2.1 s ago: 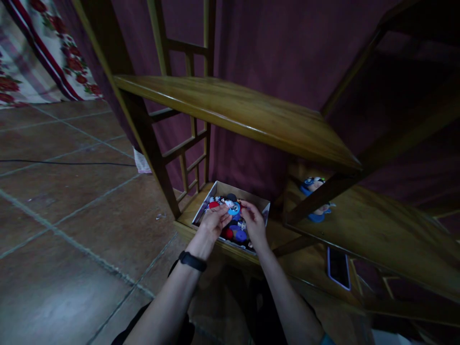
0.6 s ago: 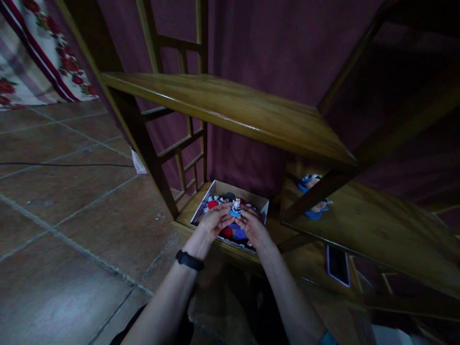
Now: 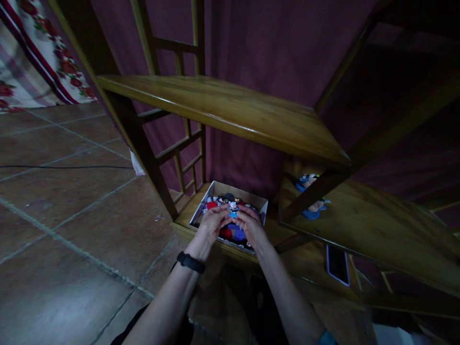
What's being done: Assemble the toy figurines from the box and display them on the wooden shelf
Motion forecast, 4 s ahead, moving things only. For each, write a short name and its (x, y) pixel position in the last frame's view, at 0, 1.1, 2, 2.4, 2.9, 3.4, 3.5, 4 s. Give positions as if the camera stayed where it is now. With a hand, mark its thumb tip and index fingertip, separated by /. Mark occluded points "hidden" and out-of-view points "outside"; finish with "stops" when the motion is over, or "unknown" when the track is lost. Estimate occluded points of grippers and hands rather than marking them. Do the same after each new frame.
small white figurine with round blue base: (234, 210) (236, 208) (230, 240) (256, 315) outside outside outside outside
left hand: (232, 211)/(231, 206) (235, 210)/(234, 205) (234, 261)/(223, 234) outside/(243, 294) outside unknown
right hand: (238, 212)/(239, 207) (242, 210)/(241, 205) (244, 253)/(240, 236) (278, 338)/(271, 284) outside outside outside outside/(327, 323)

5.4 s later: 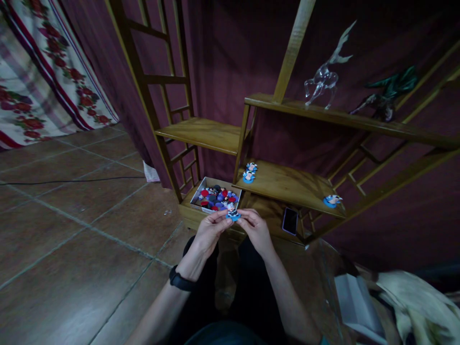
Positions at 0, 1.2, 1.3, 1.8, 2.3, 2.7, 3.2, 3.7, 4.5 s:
small white figurine with round blue base: (233, 213) (237, 221) (237, 221) (236, 226) (238, 223) (240, 219) (250, 215) (259, 213) (275, 205)
left hand: (232, 221)/(230, 212) (231, 227)/(236, 221) (231, 227)/(237, 222) (229, 235)/(240, 227) (235, 230)/(238, 220) (242, 227)/(240, 216) (249, 222)/(248, 212) (257, 219)/(256, 211) (279, 215)/(272, 205)
right hand: (240, 220)/(237, 212) (245, 218)/(244, 213) (243, 219)/(241, 213) (242, 223)/(239, 220) (245, 220)/(241, 214) (249, 222)/(245, 213) (257, 222)/(253, 215) (267, 220)/(263, 213) (283, 216)/(281, 206)

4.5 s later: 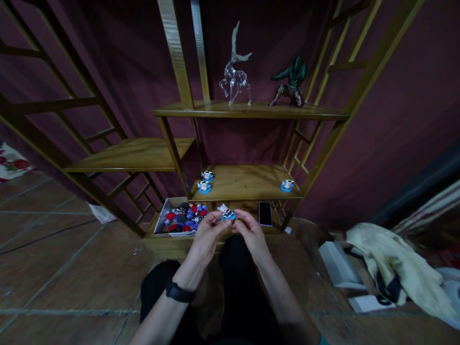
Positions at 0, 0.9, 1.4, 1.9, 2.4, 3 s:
small white figurine with round blue base: (227, 213) (243, 202) (247, 196) (256, 187) (264, 181) (270, 174)
left hand: (231, 222)/(225, 214) (241, 208)/(241, 203) (252, 204)/(246, 197) (262, 193)/(256, 186) (270, 188)/(264, 180) (276, 180)/(270, 173)
right hand: (236, 222)/(235, 211) (256, 213)/(253, 206) (260, 206)/(257, 198) (265, 195)/(264, 187) (271, 191)/(270, 184) (275, 198)/(268, 190)

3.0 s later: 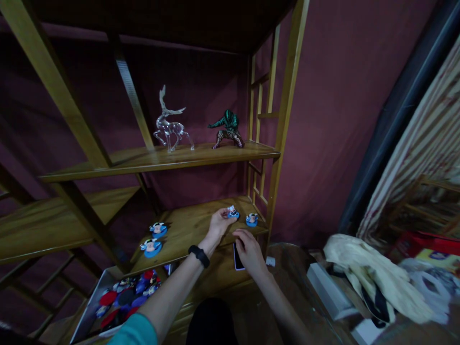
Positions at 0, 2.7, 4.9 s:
small white figurine with round blue base: (233, 213) (245, 206) hidden
left hand: (239, 219)/(234, 212) (248, 213)/(246, 201) unknown
right hand: (240, 242)/(232, 234) (239, 252)/(232, 236) (239, 253)/(232, 237)

